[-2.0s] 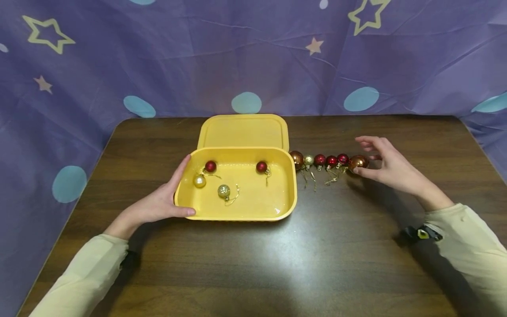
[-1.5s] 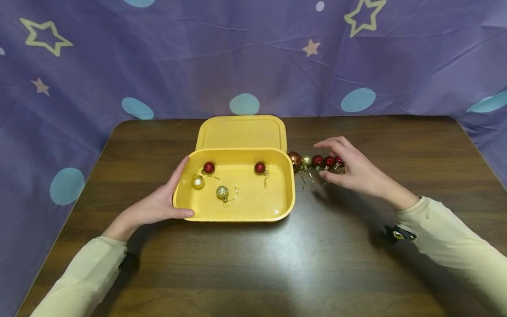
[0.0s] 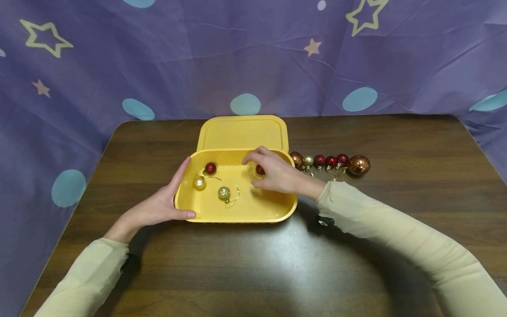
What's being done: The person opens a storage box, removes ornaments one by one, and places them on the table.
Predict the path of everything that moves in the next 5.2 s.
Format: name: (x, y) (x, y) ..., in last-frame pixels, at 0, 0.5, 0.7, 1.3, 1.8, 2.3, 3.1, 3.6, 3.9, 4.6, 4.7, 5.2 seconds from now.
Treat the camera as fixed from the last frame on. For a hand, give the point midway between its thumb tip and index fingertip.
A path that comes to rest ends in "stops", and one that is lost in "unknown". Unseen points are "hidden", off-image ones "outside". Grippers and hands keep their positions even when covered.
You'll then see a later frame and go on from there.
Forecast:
small red ball ornament: (261, 169) (259, 183) (254, 184) (252, 179) (279, 173) (303, 170) (339, 170) (348, 169) (347, 172) stops
right hand: (242, 173) (243, 187) (241, 184) (240, 180) (271, 173) (295, 170) (333, 171) (343, 171) stops

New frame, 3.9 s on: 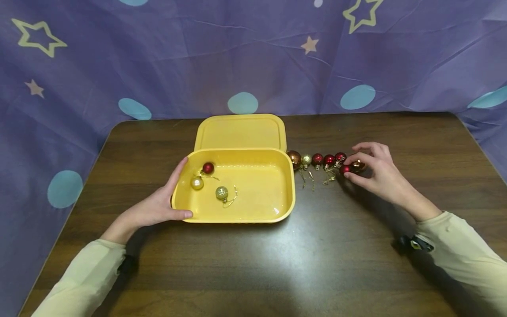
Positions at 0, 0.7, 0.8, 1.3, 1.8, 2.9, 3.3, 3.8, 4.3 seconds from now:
right hand: (341, 172) (339, 173) (339, 173) (339, 171) (329, 164) (252, 188) (232, 192) (219, 195) (218, 198)

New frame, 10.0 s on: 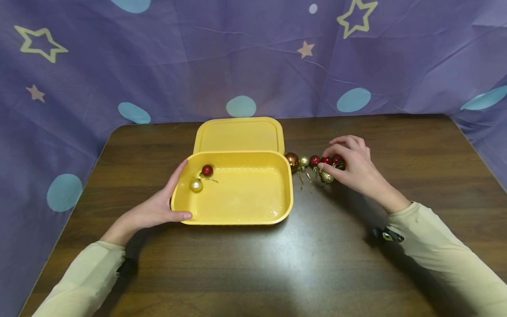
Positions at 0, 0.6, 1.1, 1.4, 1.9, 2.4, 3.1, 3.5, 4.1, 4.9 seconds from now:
smooth gold ball ornament: (196, 185) (196, 185) (196, 185) (196, 185) (196, 185) (196, 185) (196, 197) (198, 206) (196, 204) (201, 190)
right hand: (317, 163) (275, 164) (237, 175) (214, 182) (196, 186) (190, 187) (189, 198) (193, 205) (190, 204) (195, 192)

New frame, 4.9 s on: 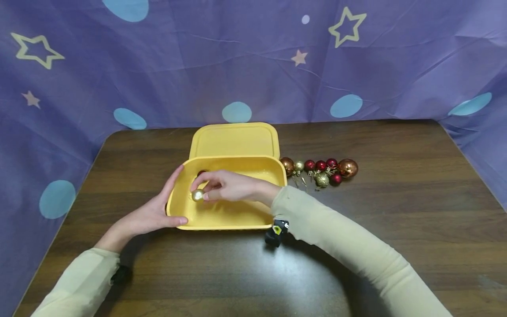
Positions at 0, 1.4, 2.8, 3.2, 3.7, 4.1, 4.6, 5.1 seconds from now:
smooth gold ball ornament: (197, 195) (261, 173) (310, 174) (310, 177) (312, 177) (311, 180) stops
right hand: (192, 197) (257, 173) (306, 174) (307, 176) (308, 177) (306, 180) (303, 177) (291, 166)

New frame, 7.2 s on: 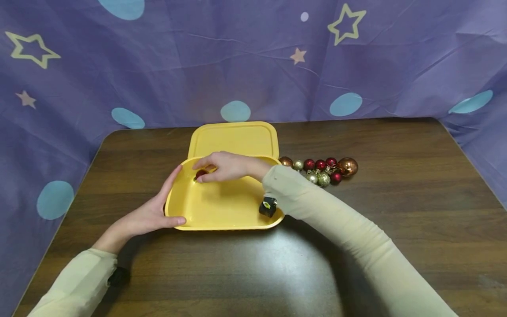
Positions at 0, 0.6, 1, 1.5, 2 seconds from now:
small red ball ornament: (200, 176) (198, 186) (196, 191) (192, 187) (194, 178)
right hand: (190, 177) (191, 189) (189, 194) (185, 191) (186, 180)

